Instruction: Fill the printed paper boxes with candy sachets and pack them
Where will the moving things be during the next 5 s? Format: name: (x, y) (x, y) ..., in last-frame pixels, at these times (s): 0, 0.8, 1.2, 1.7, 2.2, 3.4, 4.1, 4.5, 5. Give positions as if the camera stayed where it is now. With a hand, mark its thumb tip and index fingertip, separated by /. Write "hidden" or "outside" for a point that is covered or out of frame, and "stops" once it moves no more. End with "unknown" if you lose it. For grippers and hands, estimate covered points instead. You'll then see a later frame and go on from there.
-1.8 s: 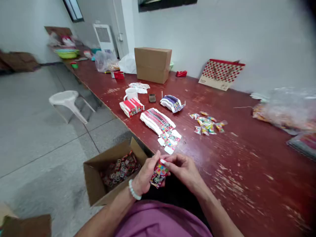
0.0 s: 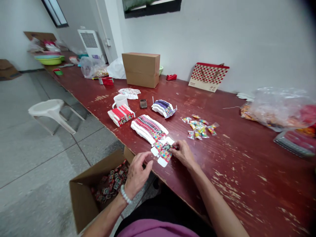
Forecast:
colorful printed paper box: (166, 152) (163, 189) (163, 199) (176, 187) (180, 187) (169, 195) (158, 189) (134, 214) (157, 187)
small clear candy sachet: (191, 135) (191, 135) (191, 135) (191, 135) (191, 135) (191, 135) (191, 135) (191, 134) (170, 167)
left hand: (153, 161)/(154, 154) (172, 191)/(175, 188) (175, 211)/(173, 202) (184, 187)/(175, 183) (179, 182)/(174, 165) (166, 171)/(179, 184) (161, 179)/(163, 174) (132, 219)/(139, 199) (163, 186)/(164, 177)
right hand: (170, 149)/(173, 147) (170, 175)/(172, 178) (173, 194)/(171, 191) (178, 173)/(178, 178) (183, 177)/(182, 168) (172, 178)/(171, 179) (179, 150)/(175, 147) (188, 135)/(187, 132) (173, 163)/(172, 158)

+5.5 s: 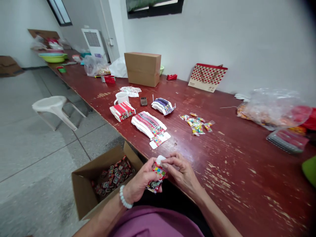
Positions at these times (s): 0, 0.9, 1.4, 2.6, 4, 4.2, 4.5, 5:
colorful printed paper box: (157, 177) (153, 178) (155, 179) (115, 168) hidden hidden hidden hidden
colorful printed paper box: (159, 140) (159, 140) (159, 140) (159, 139) (155, 166) (156, 166) (159, 166) (159, 173)
left hand: (162, 178)/(163, 168) (156, 159)/(161, 156) (156, 157)/(166, 159) (115, 153)/(114, 153) (166, 175)/(164, 173) (166, 165)/(164, 166) (162, 163)/(156, 151) (159, 160)/(161, 159)
right hand: (165, 164)/(161, 165) (160, 168)/(161, 161) (159, 168)/(159, 169) (160, 139)/(166, 132) (161, 165)/(165, 156) unknown

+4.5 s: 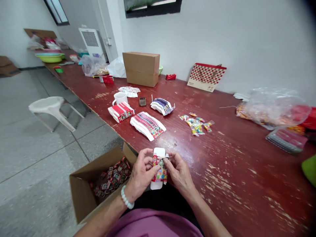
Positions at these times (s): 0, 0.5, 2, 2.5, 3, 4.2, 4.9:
colorful printed paper box: (159, 169) (159, 176) (151, 174) (146, 183) hidden (165, 179) (157, 184)
bunch of candy sachets: (197, 129) (197, 129) (197, 129) (196, 125) (185, 142) (190, 146) (190, 146)
left hand: (162, 165)/(156, 153) (159, 163)/(161, 161) (154, 158)/(161, 158) (149, 179)/(149, 179) unknown
right hand: (164, 159)/(164, 156) (165, 160)/(164, 160) (156, 170)/(154, 168) (191, 123)/(195, 119) (187, 142)/(185, 138) (179, 164)/(178, 156) (169, 176)/(165, 173)

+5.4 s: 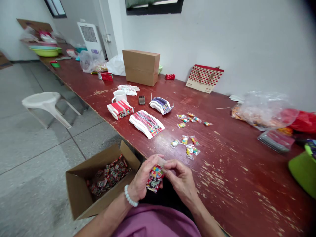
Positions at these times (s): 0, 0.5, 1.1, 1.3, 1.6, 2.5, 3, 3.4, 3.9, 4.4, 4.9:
colorful printed paper box: (155, 178) (155, 177) (152, 174) (150, 171) (123, 164) hidden hidden hidden hidden hidden hidden
colorful printed paper box: hidden hidden hidden hidden hidden (154, 141) (153, 171) (155, 169) (158, 164) (157, 172) (154, 174)
left hand: (158, 157)/(164, 158) (156, 154)/(168, 159) (156, 156)/(160, 154) (150, 151)/(157, 152) (126, 153)/(127, 152) (133, 145)/(136, 142) (157, 171)/(165, 172) (164, 167)/(165, 171) (161, 166)/(157, 150) (160, 162)/(155, 149) (154, 155)/(163, 158)
right hand: (164, 169)/(164, 167) (161, 167)/(161, 169) (150, 183)/(155, 161) (148, 180)/(149, 156) (149, 149)/(153, 133) (162, 132)/(163, 134) (161, 153)/(159, 147) (161, 159)/(158, 162) (164, 158)/(165, 153) (163, 158)/(164, 156) (159, 161)/(159, 162)

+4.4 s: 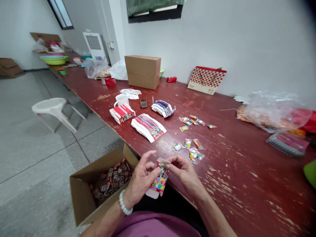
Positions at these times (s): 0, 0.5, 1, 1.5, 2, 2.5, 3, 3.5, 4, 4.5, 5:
colorful printed paper box: (159, 178) (155, 181) (154, 180) (155, 181) (130, 201) (156, 182) (154, 180) (155, 183) (156, 185) (152, 188) (151, 184)
small clear candy sachet: (200, 155) (200, 155) (200, 155) (201, 155) (202, 156) (172, 172) hidden hidden hidden hidden hidden
left hand: (161, 168)/(156, 153) (155, 160)/(165, 163) (155, 160)/(166, 162) (161, 173)/(162, 167) (132, 204)/(136, 197) (161, 187)/(166, 177) (153, 161)/(163, 167) (158, 165)/(163, 163) (156, 163)/(166, 164) (158, 167)/(165, 164) (156, 167)/(165, 166)
right hand: (164, 163)/(166, 161) (161, 166)/(161, 168) (162, 168)/(159, 170) (186, 151)/(184, 149) (201, 151)/(203, 152) (176, 167)/(171, 169) (170, 170)/(168, 168) (160, 172)/(164, 161) (158, 172)/(160, 173) (158, 182)/(157, 177) (159, 176)/(158, 179)

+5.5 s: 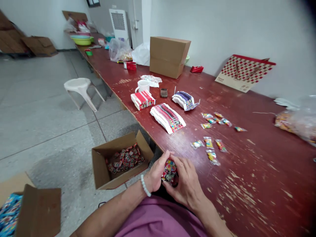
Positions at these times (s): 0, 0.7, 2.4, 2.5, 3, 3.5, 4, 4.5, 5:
colorful printed paper box: hidden (176, 126) (177, 155) (178, 158) (178, 168) (172, 170) (173, 171) stops
right hand: (167, 178)/(170, 156) (174, 125)/(184, 123) (184, 154)/(181, 153) (185, 153)/(184, 148) (187, 153)/(185, 153) (182, 161)/(179, 161) (180, 158)/(177, 158) (182, 164)/(179, 165) (182, 163)/(179, 164)

